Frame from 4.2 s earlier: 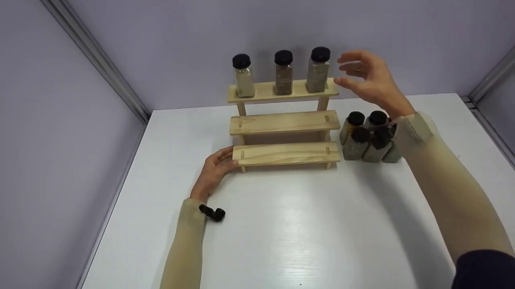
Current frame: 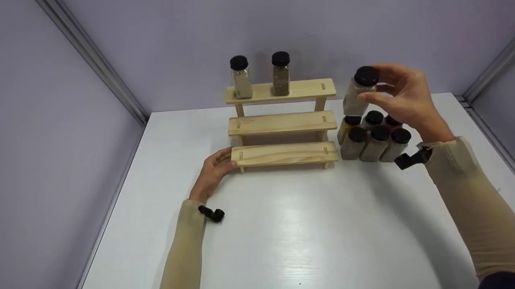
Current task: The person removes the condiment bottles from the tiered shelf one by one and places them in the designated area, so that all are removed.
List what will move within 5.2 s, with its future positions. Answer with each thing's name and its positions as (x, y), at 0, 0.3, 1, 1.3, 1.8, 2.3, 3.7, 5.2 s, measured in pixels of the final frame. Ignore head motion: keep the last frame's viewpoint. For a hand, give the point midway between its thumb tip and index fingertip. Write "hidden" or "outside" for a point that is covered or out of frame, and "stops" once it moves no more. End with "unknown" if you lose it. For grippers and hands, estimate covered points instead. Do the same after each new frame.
gray spice bottle with black cap: (360, 92) (366, 99) (371, 119) (371, 127) (369, 137) (367, 145) (362, 155) (357, 162)
right hand: (360, 85) (367, 93) (375, 113) (375, 121) (374, 131) (370, 141) (366, 152) (360, 158)

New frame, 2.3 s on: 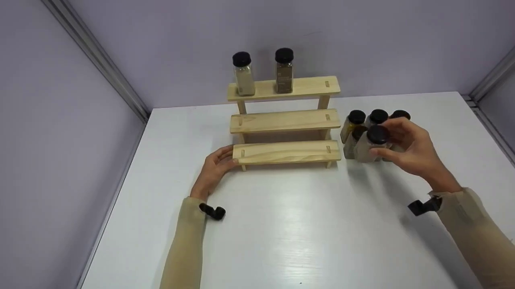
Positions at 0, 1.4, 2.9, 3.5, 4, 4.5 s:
gray spice bottle with black cap: (371, 144) (366, 154) (360, 161) stops
right hand: (375, 140) (370, 151) (363, 158) (363, 156) (364, 142) (352, 120)

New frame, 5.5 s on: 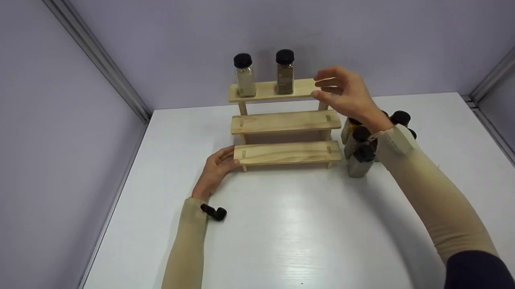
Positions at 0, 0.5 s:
right hand: (314, 85) (296, 70)

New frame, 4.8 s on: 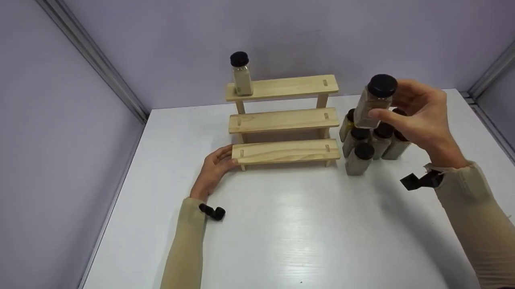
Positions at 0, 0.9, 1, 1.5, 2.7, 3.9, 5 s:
brown spice bottle with black cap: (374, 102) (400, 119) (403, 123) (404, 137) (404, 146) (392, 152) (383, 159)
right hand: (375, 101) (402, 119) (405, 123) (406, 136) (405, 146) (394, 150) (384, 158)

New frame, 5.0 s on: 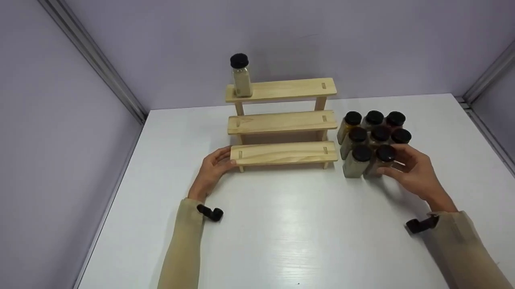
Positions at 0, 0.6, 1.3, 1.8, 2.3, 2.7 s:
right hand: (381, 160) (380, 161) (379, 161) (382, 156) (382, 135) (339, 108)

